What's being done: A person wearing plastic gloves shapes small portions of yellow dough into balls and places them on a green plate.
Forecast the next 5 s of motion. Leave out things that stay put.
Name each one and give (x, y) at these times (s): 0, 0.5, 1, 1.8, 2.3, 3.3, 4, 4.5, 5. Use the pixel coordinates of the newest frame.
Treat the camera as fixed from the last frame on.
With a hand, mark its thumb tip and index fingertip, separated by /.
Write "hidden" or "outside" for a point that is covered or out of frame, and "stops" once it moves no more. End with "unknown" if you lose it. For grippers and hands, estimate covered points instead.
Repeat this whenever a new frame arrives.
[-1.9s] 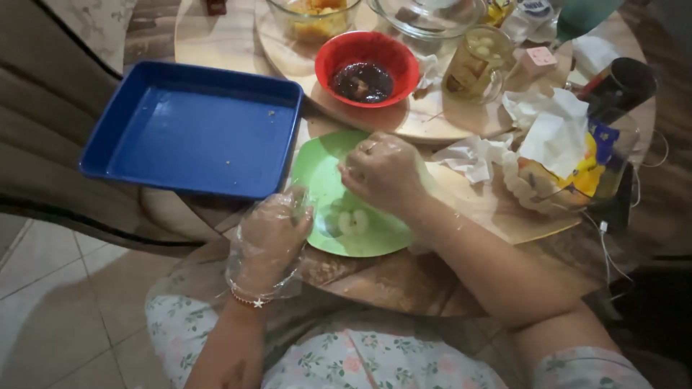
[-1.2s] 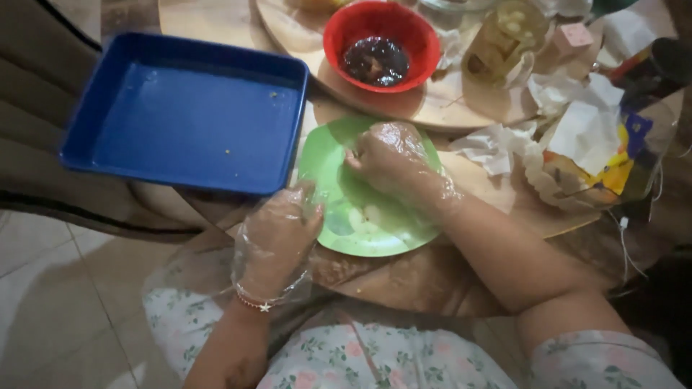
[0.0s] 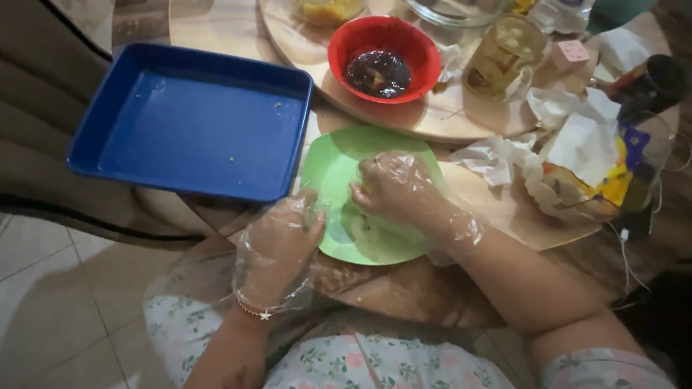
lump of yellow dough: hidden hidden hidden hidden hidden (399, 175) (385, 174) stops
left hand: (325, 221)/(311, 204) (330, 219)/(308, 213) (333, 217)/(307, 212) (335, 219)/(311, 210) (330, 218)/(313, 204) (331, 222)/(307, 212) (330, 216)/(309, 211) (323, 223)/(303, 215) (326, 220)/(305, 209)
right hand: (352, 193)/(373, 182) (347, 175)/(368, 172) (363, 187)/(357, 157) (387, 190)/(400, 181) (364, 192)/(382, 186) (382, 149)/(386, 148) (357, 145)/(362, 154) (363, 147)/(368, 150) (360, 147)/(367, 147)

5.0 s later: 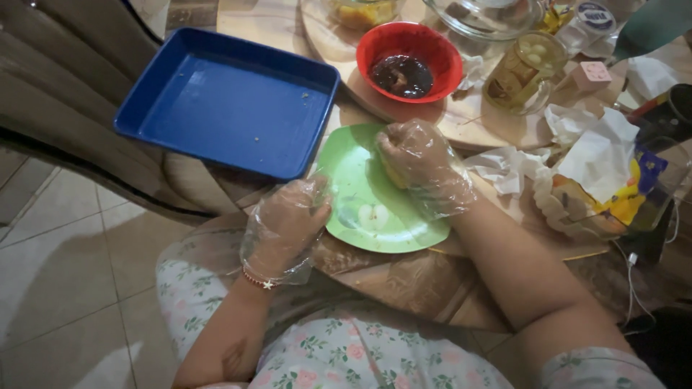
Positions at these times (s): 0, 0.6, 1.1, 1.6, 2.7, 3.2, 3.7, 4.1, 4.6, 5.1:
left hand: (336, 204)/(318, 193) outside (139, 313)/(159, 317) (357, 259)/(367, 255) (387, 255)/(379, 231) (384, 253)/(379, 231) (383, 253)/(377, 233) (383, 253)/(377, 231) (380, 254)/(376, 232) (386, 256)/(378, 232)
right hand: (376, 140)/(382, 142) (375, 142)/(379, 146) (378, 141)/(381, 142) (385, 138)/(391, 162) (385, 142)/(386, 150) (382, 140)/(386, 153) (378, 144)/(388, 157) (381, 148)/(386, 153) (382, 148)/(388, 153) (385, 165)/(397, 160)

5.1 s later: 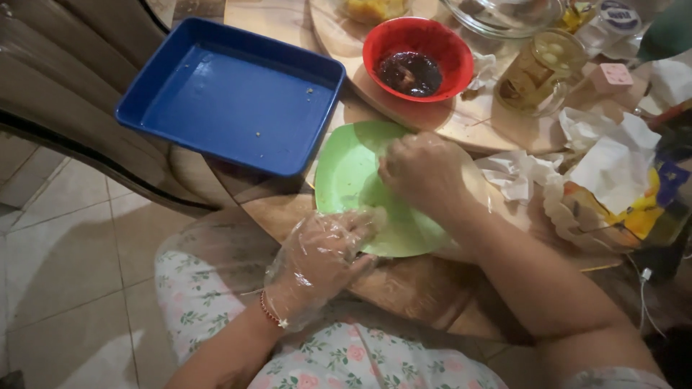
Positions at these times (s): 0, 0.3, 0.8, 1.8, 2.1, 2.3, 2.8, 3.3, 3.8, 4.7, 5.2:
lump of yellow dough: hidden hidden hidden (391, 173) hidden hidden hidden hidden hidden (396, 161) (377, 173)
left hand: (383, 258)/(376, 232) (378, 258)/(377, 229) (374, 248)/(372, 226) (376, 252)/(384, 215) (381, 250)/(379, 220) (379, 249)/(379, 221) (375, 252)/(377, 224) (378, 251)/(384, 222) (378, 254)/(379, 222) (378, 258)/(385, 221) (378, 254)/(380, 227)
right hand: (388, 163)/(400, 158) (390, 186)/(399, 168) (372, 220)/(395, 218) (397, 161)/(392, 165) (387, 200)/(389, 189) (376, 178)/(391, 178) (390, 157)/(406, 168) (397, 165)/(408, 166) (372, 183)/(389, 179) (382, 161)/(409, 172) (361, 181)/(374, 165)

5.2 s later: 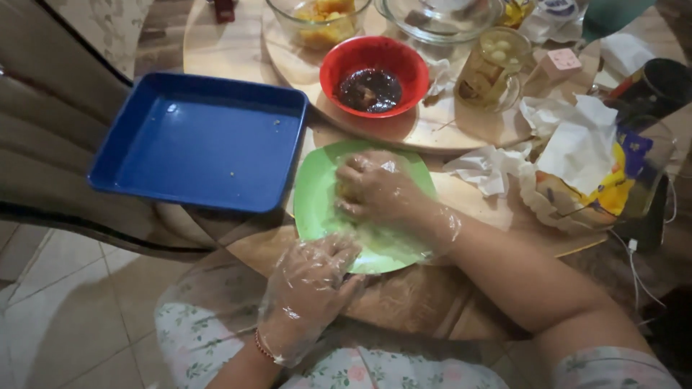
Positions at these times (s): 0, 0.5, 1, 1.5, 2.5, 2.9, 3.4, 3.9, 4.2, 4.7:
lump of yellow dough: (348, 192) (354, 192) (359, 192) (390, 184) (368, 182) (365, 187) (362, 193) (376, 193) (388, 183) (376, 181)
right hand: (334, 203)/(344, 186) (345, 203)/(360, 189) (343, 195)/(354, 189) (388, 173)/(374, 160) (351, 171)/(362, 177) (377, 208)/(383, 198) (346, 192)/(372, 195) (357, 205)/(352, 196) (363, 201)/(379, 194) (359, 177)/(371, 179)

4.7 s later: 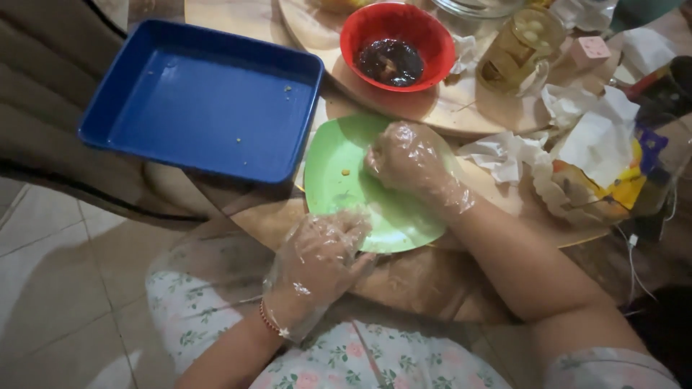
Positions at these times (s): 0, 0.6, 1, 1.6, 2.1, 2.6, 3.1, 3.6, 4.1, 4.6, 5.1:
lump of yellow dough: (397, 161) (384, 157) (369, 187) (361, 188) (408, 159) (393, 178) (389, 167) (397, 166) (408, 176) (387, 189) (384, 172)
right hand: (373, 156)/(384, 160) (387, 145)/(389, 143) (359, 199)/(365, 181) (355, 186)/(358, 177) (391, 159)/(387, 152) (386, 181)/(393, 170) (377, 157)/(388, 160) (382, 173)/(383, 151) (396, 190)/(400, 170) (376, 196)/(390, 197) (369, 171)/(386, 176)

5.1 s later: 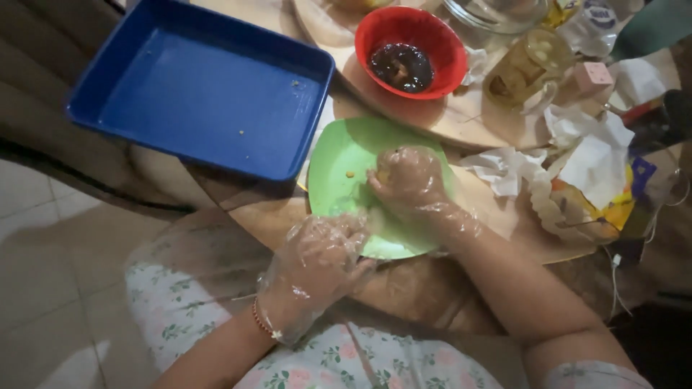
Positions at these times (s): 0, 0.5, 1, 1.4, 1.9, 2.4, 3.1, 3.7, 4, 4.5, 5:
lump of yellow dough: (386, 176) (415, 170) (401, 184) (376, 166) (376, 165) (365, 153) (350, 139) (384, 165) (397, 174) (391, 188) (385, 201)
left hand: (373, 262)/(369, 232) (380, 267)/(369, 241) (378, 258)/(375, 226) (373, 256)/(370, 227) (364, 256)/(361, 236) (356, 253)/(360, 238) (321, 248)/(336, 259) (356, 250)/(342, 257) (366, 261)/(359, 246) (362, 259)/(348, 253) (358, 256)/(347, 249)
right hand: (372, 174)/(388, 180) (392, 164)/(391, 146) (383, 195)/(386, 191) (370, 158)/(382, 170) (358, 133)/(359, 136) (358, 118)/(366, 107) (337, 144)/(345, 139) (376, 163)/(367, 128) (386, 175)/(383, 153) (362, 224)/(373, 207) (395, 226)/(374, 196)

